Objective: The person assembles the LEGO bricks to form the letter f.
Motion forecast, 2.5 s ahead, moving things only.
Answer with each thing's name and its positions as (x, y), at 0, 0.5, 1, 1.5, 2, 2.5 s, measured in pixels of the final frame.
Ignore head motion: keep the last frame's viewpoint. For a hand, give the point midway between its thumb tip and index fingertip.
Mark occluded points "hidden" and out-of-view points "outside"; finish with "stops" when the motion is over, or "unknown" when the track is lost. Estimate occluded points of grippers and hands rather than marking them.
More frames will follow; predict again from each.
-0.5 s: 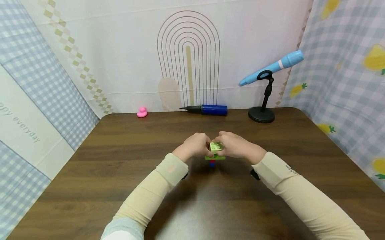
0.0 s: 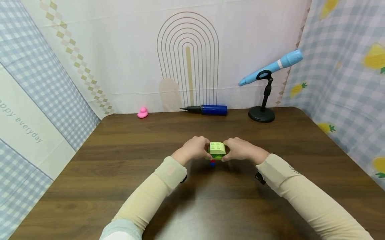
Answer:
green, red and blue LEGO assembly: (215, 155) (215, 152) (216, 146) (215, 144) (214, 147) (214, 150)
right hand: (224, 156) (223, 153) (226, 145) (225, 146) (223, 148) (224, 151)

